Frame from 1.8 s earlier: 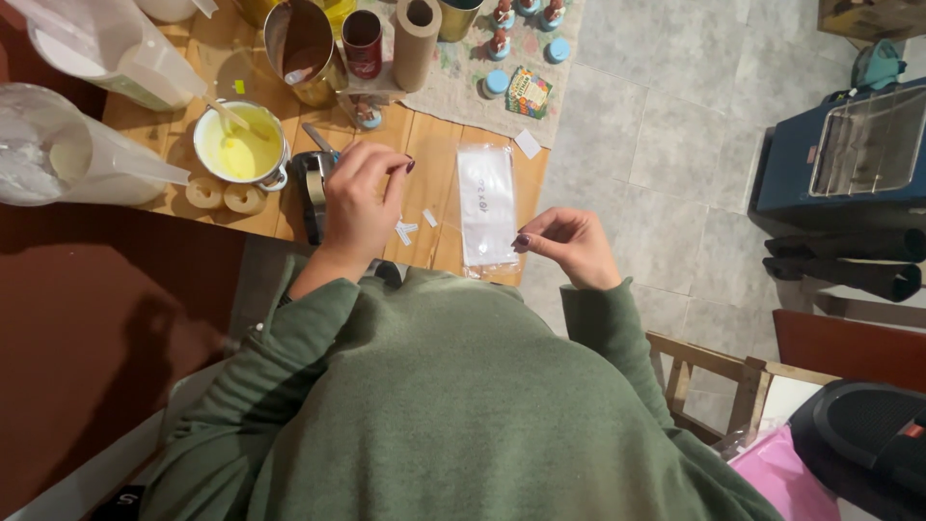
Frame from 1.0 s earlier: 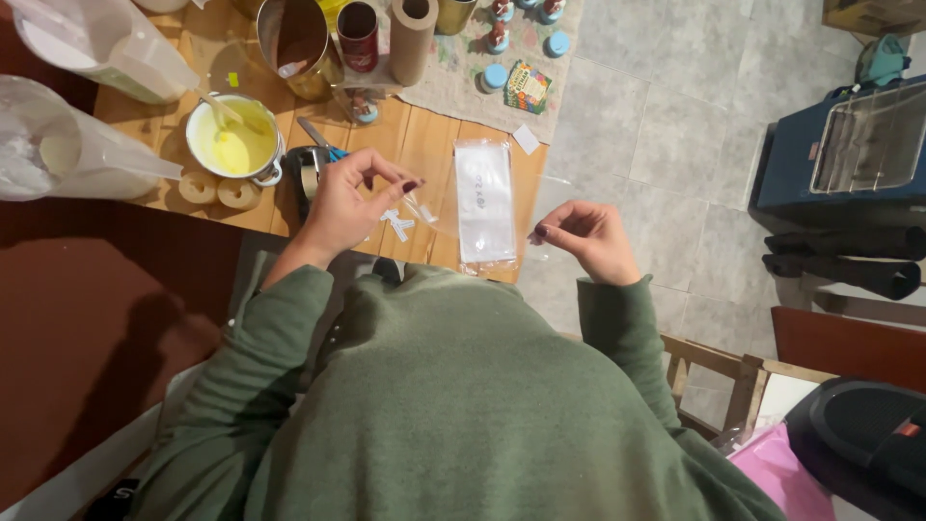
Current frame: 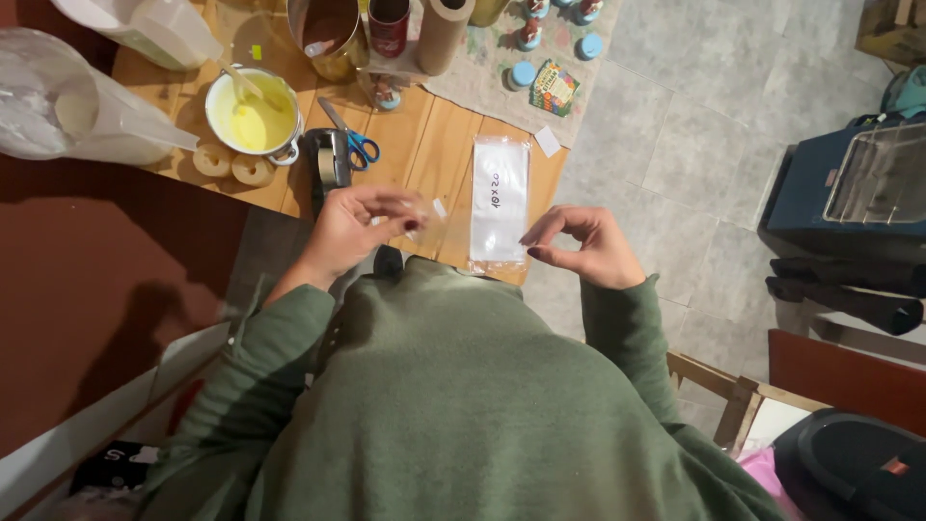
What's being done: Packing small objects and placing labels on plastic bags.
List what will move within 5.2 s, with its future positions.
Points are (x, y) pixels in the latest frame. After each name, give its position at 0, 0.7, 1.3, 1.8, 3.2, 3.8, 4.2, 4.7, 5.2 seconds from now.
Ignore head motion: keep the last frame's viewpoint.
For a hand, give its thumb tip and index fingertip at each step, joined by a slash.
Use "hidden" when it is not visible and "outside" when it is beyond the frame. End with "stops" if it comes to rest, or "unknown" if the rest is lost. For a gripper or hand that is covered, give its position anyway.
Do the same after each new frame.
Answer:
clear plastic bag: (470, 234) (484, 246) (496, 239) (561, 239) (338, 151) (566, 188) (562, 226) (561, 264) (518, 228)
brown cardboard tube: (443, 32) (443, 32) (443, 32) (443, 32) (475, 103) stops
left hand: (406, 216)/(412, 207) (413, 242)/(429, 241) (414, 227)/(435, 212) (483, 187)/(515, 177) (291, 186)/(313, 161) (519, 223)/(547, 220) (532, 179)/(558, 164) (522, 196)/(544, 181) (485, 152)/(496, 150)
right hand: (537, 253)/(543, 252) (547, 252)/(554, 252) (583, 284)/(569, 273) (506, 179)/(473, 179) (472, 123)/(489, 74) (552, 245)/(529, 166) (604, 191)/(582, 176) (554, 177)/(518, 183) (540, 168)/(533, 169)

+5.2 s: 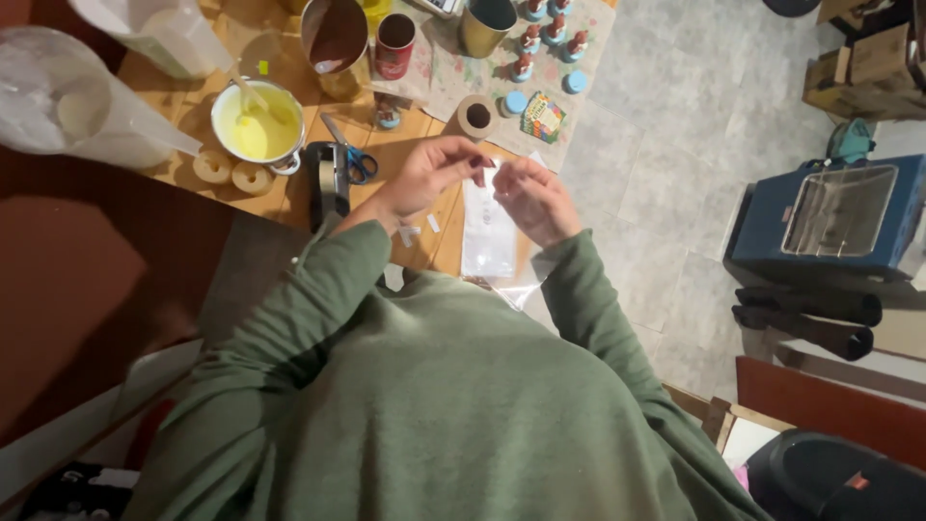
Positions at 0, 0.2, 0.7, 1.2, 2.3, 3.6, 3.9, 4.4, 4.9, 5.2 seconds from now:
clear plastic bag: (506, 239) (486, 192) (482, 182) (483, 172) (495, 156) (490, 159) (491, 164) (490, 161) (484, 159) (482, 159)
brown cardboard tube: (472, 122) (472, 122) (472, 122) (472, 122) (490, 114) (489, 119) (490, 125) stops
left hand: (478, 166)/(488, 166) (465, 137)/(476, 133) (467, 130)/(465, 128) (461, 120)/(462, 111) (480, 153)/(469, 107) (484, 161)/(482, 109) (488, 166)/(482, 117) (487, 167)/(483, 119) (475, 164)/(477, 117) (479, 165)/(476, 115)
right hand: (529, 183)/(522, 184) (507, 153)/(501, 152) (503, 142)/(503, 139) (506, 131)/(505, 120) (514, 113)/(509, 109) (510, 131)/(499, 112) (506, 134)/(498, 127) (502, 135)/(505, 138) (511, 125)/(511, 130) (511, 133)/(507, 138)

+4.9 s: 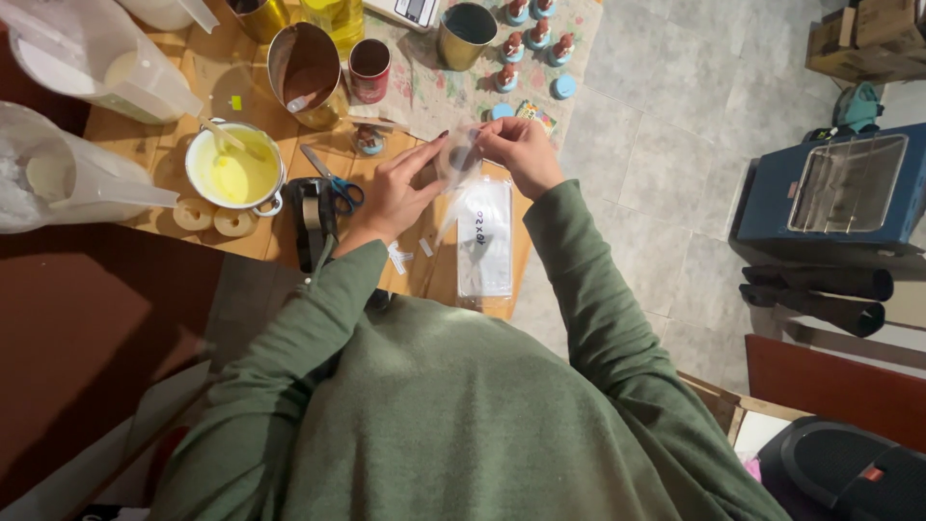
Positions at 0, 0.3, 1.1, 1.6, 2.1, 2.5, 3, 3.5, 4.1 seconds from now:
left hand: (449, 183)/(443, 137) (452, 184)/(443, 134) (449, 187)/(439, 143) (448, 196)/(429, 145) (446, 194)/(436, 156) (459, 205)/(439, 127) (460, 194)/(448, 133) (459, 186)/(446, 133) (455, 188)/(441, 136)
right hand: (483, 137)/(483, 142) (484, 144)/(480, 150) (480, 171)/(471, 154) (470, 201)/(480, 161) (449, 213)/(457, 171) (493, 151)/(488, 135) (479, 102)/(475, 104) (451, 185)/(470, 178) (449, 189)/(478, 193)

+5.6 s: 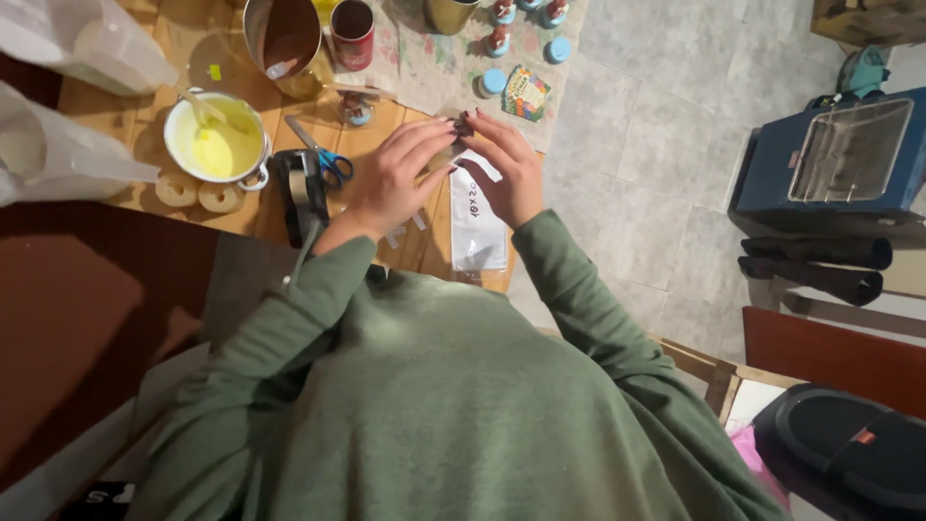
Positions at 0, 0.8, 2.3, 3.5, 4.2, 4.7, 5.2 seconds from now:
clear plastic bag: (456, 136) (453, 132) (461, 134) (451, 143) (437, 126) stops
brown cardboard tube: (449, 143) (447, 139) (456, 138) (448, 146) (433, 133) stops
left hand: (447, 168)/(451, 134) (446, 145)/(442, 141) (457, 154)/(449, 145) (439, 174)/(437, 133) (212, 244)/(224, 241) (298, 254)/(294, 242) (291, 249)/(294, 236)
right hand: (464, 163)/(467, 136) (464, 147)/(466, 139) (463, 158)/(467, 147) (443, 173)/(456, 137) (437, 236)/(437, 237) (336, 223)/(338, 226) (329, 222)/(334, 229)

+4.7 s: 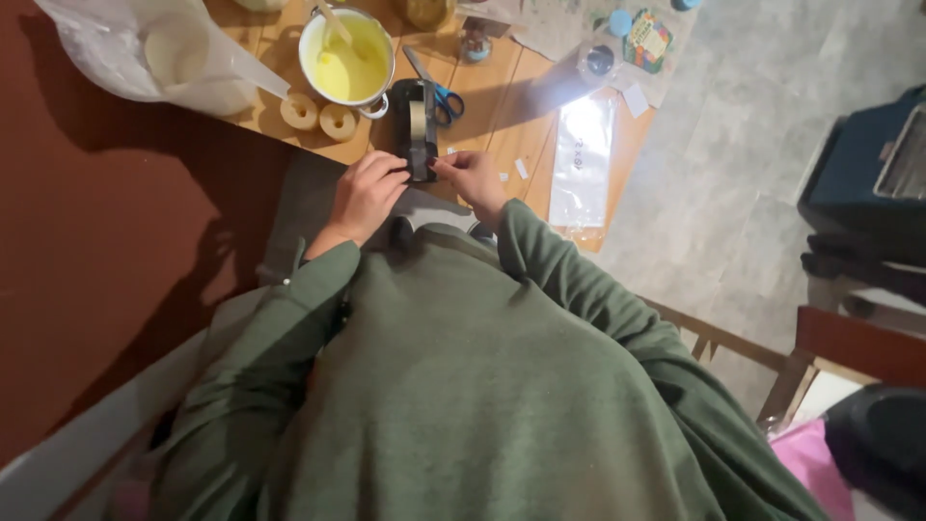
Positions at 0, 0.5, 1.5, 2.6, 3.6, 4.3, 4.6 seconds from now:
piece of clear tape: hidden hidden (429, 180) (602, 84) (581, 79) (583, 50) (590, 48)
left hand: (404, 186)/(403, 174) (397, 182)/(404, 168) (400, 182)/(423, 172) (567, 93)/(582, 69) (573, 78)/(555, 70) (573, 55)/(576, 42) (575, 49)/(582, 37)
right hand: (436, 163)/(436, 167) (428, 162)/(431, 170) (429, 188)/(435, 185) (621, 106)/(648, 86) (588, 86)/(634, 39) (586, 73)/(646, 15) (597, 67)/(653, 10)

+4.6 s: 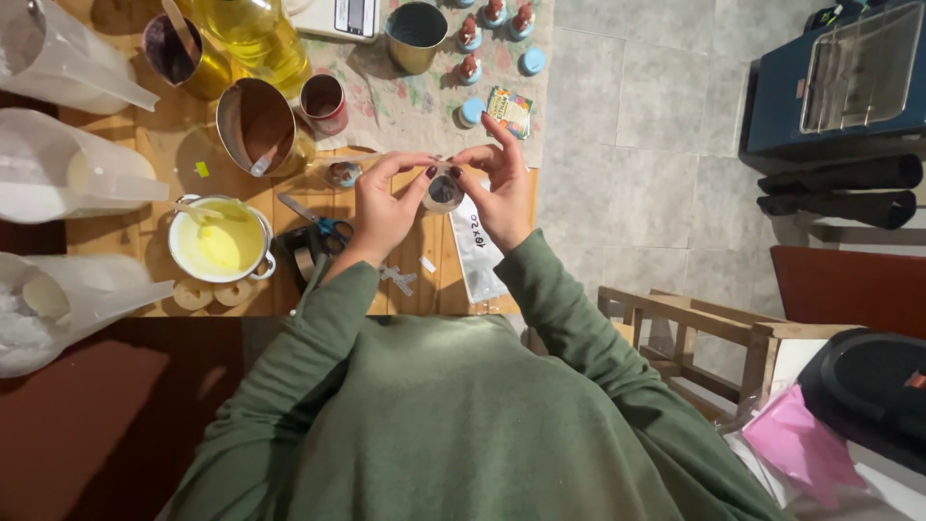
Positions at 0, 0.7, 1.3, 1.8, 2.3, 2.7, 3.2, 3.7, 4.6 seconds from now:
left hand: (429, 171)/(430, 160) (413, 204)/(430, 186) (427, 210)/(432, 183) (428, 208)/(432, 184) (429, 209)/(434, 183) (430, 213)/(435, 183) (437, 219)/(433, 184) (434, 218)/(433, 184) (455, 219)/(441, 170)
right hand: (457, 174)/(485, 113) (475, 190)/(469, 138) (454, 207)/(476, 150) (463, 195)/(464, 195) (455, 194)/(452, 194) (454, 202)/(458, 196) (449, 202)/(459, 194) (445, 198)/(476, 172) (446, 190)/(452, 175)

